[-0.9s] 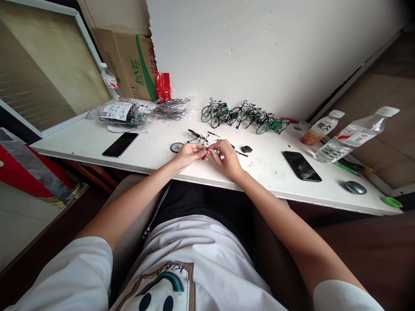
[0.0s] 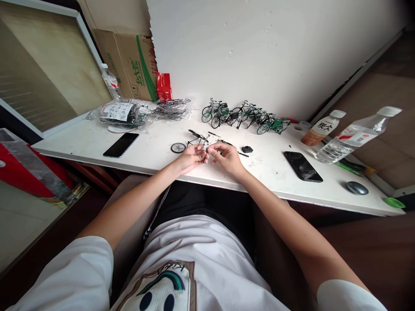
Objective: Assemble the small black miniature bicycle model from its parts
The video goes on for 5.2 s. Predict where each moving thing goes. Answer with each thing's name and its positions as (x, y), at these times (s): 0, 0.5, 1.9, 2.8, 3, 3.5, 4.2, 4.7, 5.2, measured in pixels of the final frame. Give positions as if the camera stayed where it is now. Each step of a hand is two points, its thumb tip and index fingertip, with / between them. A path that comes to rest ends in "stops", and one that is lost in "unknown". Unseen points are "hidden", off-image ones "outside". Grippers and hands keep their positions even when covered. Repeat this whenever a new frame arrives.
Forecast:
right hand: (208, 150)/(207, 150) (208, 151)/(206, 152) (209, 156)/(209, 157) (210, 151)/(208, 153) (222, 139)/(219, 142) (221, 152)/(227, 154) (220, 141)/(220, 142) (215, 147)/(212, 147) (215, 147)/(212, 148)

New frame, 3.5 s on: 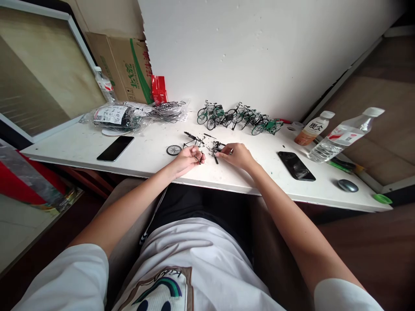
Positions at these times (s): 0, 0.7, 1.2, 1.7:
left hand: (202, 162)/(193, 153) (200, 156)/(189, 151) stops
right hand: (217, 154)/(223, 156) (215, 143)/(215, 143) (211, 148)/(208, 149) (210, 149)/(208, 149)

